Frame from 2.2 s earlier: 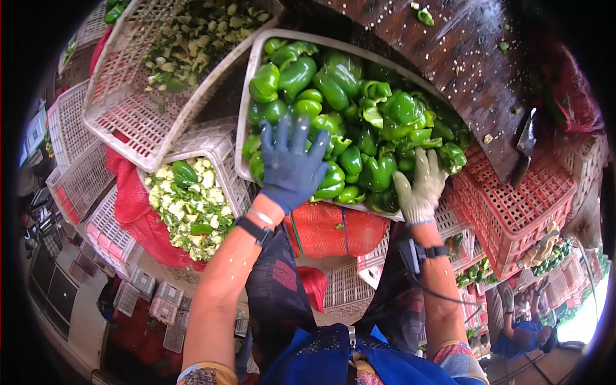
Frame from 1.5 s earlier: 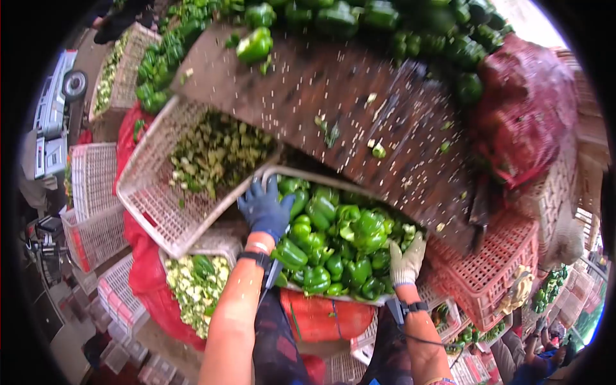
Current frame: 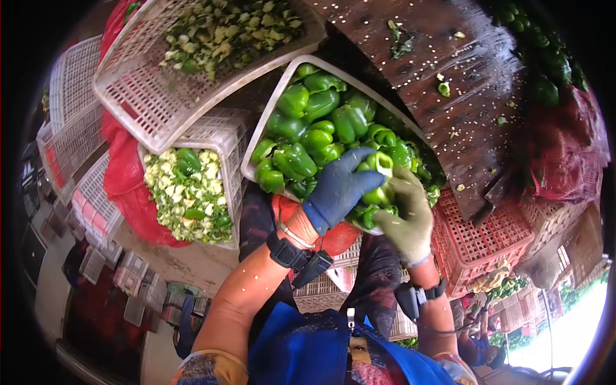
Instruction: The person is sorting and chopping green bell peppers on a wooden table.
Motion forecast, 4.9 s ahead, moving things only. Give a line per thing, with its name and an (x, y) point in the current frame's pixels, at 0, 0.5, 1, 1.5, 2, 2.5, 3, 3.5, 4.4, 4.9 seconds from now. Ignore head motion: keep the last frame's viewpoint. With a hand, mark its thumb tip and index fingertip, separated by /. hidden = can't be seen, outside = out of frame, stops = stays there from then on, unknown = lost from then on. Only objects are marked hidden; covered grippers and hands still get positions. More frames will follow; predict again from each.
green pepper half: (377, 175) (363, 198) (322, 189) (253, 181) hidden hidden hidden hidden hidden hidden
green pepper half: hidden hidden hidden hidden hidden hidden hidden (550, 74) (387, 214) (365, 216)
left hand: (378, 176)/(378, 156) (357, 203)/(352, 182) (317, 173)/(310, 169) (192, 135)/(172, 128) (289, 92)/(265, 64) (408, 4)/outside (410, 5)/outside (411, 6)/outside (384, 219)/(377, 197) (366, 215)/(358, 201)
right hand: (379, 210)/(393, 181) (372, 198)/(372, 181) (331, 197)/(332, 174) (260, 165)/(251, 149) (409, 164)/(424, 134) unknown

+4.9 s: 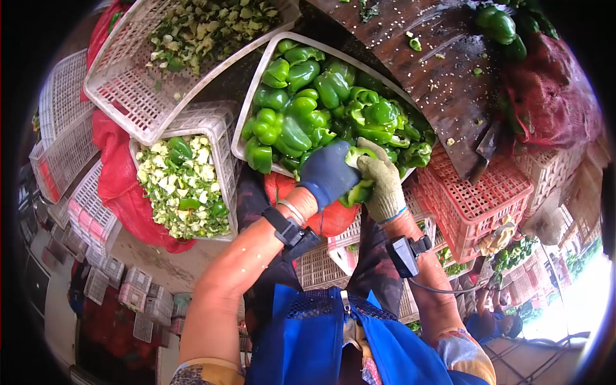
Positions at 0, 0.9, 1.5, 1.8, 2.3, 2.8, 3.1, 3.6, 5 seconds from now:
pale pepper core: hidden (284, 113) (318, 114) hidden hidden hidden hidden hidden hidden
left hand: (360, 169)/(349, 158) (278, 109)/(292, 102) (308, 114)/(303, 91) (235, 3)/outside outside outside outside outside outside
right hand: (362, 160)/(360, 140) (327, 149)/(331, 116) (311, 167)/(312, 160) (413, 116)/(419, 97) unknown

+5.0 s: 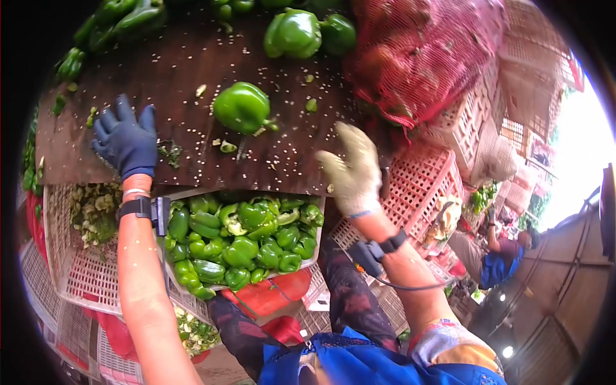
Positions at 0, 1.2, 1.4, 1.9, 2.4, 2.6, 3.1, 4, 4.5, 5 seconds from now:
cleaver knife: (383, 173) (308, 26) (295, 47) (254, 94) outside outside (159, 9) (340, 165) stops
green bell pepper: (293, 35) (288, 36) (228, 46) stops
green bell pepper: (242, 107) (242, 107) (242, 107) (251, 97) (249, 100) (249, 100) (249, 100) (249, 100) (310, 136) (296, 300)
left hand: (144, 107)/(121, 94) (144, 112)/(117, 99) (145, 109)/(117, 96) (144, 110)/(115, 98) (144, 112)/(114, 100) (146, 110)/(116, 97) (144, 110)/(114, 98) (189, 109)/(159, 94) (224, 105)/(204, 88) (293, 293)/(283, 274)
right hand: (325, 156)/(346, 128) (295, 71)/(305, 66) (300, 92)/(309, 84) (282, 129)/(288, 119) outside outside (174, 43)/(176, 38) (336, 143)/(347, 117) (309, 140)/(304, 112) (286, 299)/(276, 264)

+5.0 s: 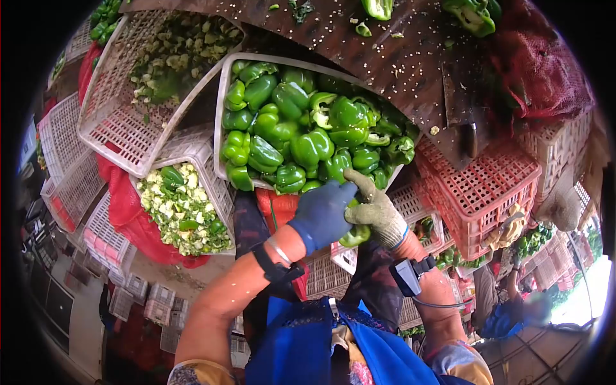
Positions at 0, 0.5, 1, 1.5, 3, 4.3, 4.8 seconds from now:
green bell pepper: (354, 223) (313, 203) hidden hidden hidden hidden hidden
green pepper slice: (377, 8) (377, 8) (377, 8) outside hidden hidden hidden
green pepper piece: hidden hidden hidden hidden hidden (329, 159) (306, 174)
left hand: (356, 212)/(356, 185) (310, 183)/(305, 177) (170, 146)/(157, 139) (215, 118)/(202, 98) (355, 133)/(349, 132) (303, 163)/(310, 149) (304, 191)/(296, 165)
right hand: (351, 211)/(351, 171) (308, 180)/(310, 165) (288, 134)/(293, 99) (363, 13)/(379, 6) (395, 148)/(404, 147) (321, 184)/(321, 165) (306, 181)/(311, 163)

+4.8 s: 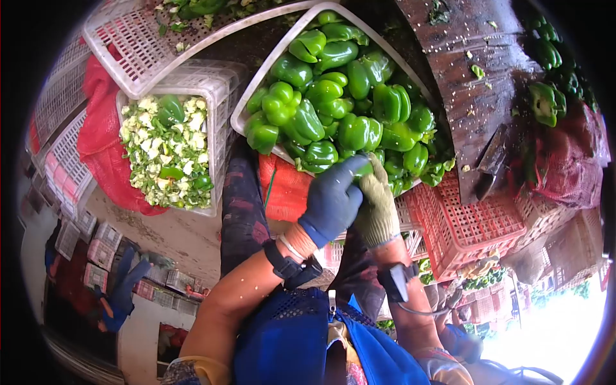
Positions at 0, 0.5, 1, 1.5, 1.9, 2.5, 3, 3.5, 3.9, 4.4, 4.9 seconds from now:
white crate of cut green peppers: (345, 101) (345, 101) (345, 101) (345, 101) (345, 101) (349, 121) (357, 119) (361, 121) (367, 121) (367, 121) (360, 114)
green pepper piece: (364, 168) (347, 182) (355, 186) (406, 187) hidden hidden hidden hidden hidden hidden hidden
left hand: (356, 185)/(358, 155) (346, 210)/(353, 169) (358, 215)/(361, 201) (324, 176)/(321, 175) (276, 143)/(260, 133) (265, 145)/(256, 130) (291, 169)/(285, 150) (317, 167)/(313, 145) (353, 164)/(350, 148) (402, 169)/(396, 165) (288, 48)/(284, 55)
right hand: (368, 177)/(364, 156) (347, 190)/(343, 168) (369, 191)/(356, 170) (384, 187)/(423, 168) (386, 176)/(413, 154) (431, 166)/(439, 165) (436, 165)/(438, 174) (432, 154)/(432, 161) (466, 198)/(469, 191) (414, 179)/(418, 173) (428, 165)/(423, 161)

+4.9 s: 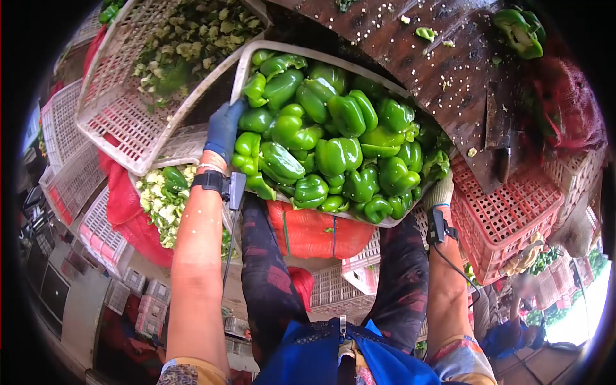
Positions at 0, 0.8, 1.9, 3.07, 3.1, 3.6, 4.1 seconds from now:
white crate of cut green peppers: (337, 135) (344, 158) (284, 322) (123, 221) (128, 199) (61, 89) hidden
left hand: (242, 99)/(247, 105) (244, 105)/(252, 112) (122, 337)/(144, 321) (59, 308)/(78, 308) (56, 303)/(75, 302) (31, 219)/(45, 212) unknown
right hand: (436, 162)/(431, 160) (437, 195)/(434, 186) (500, 328)/(502, 299) unknown

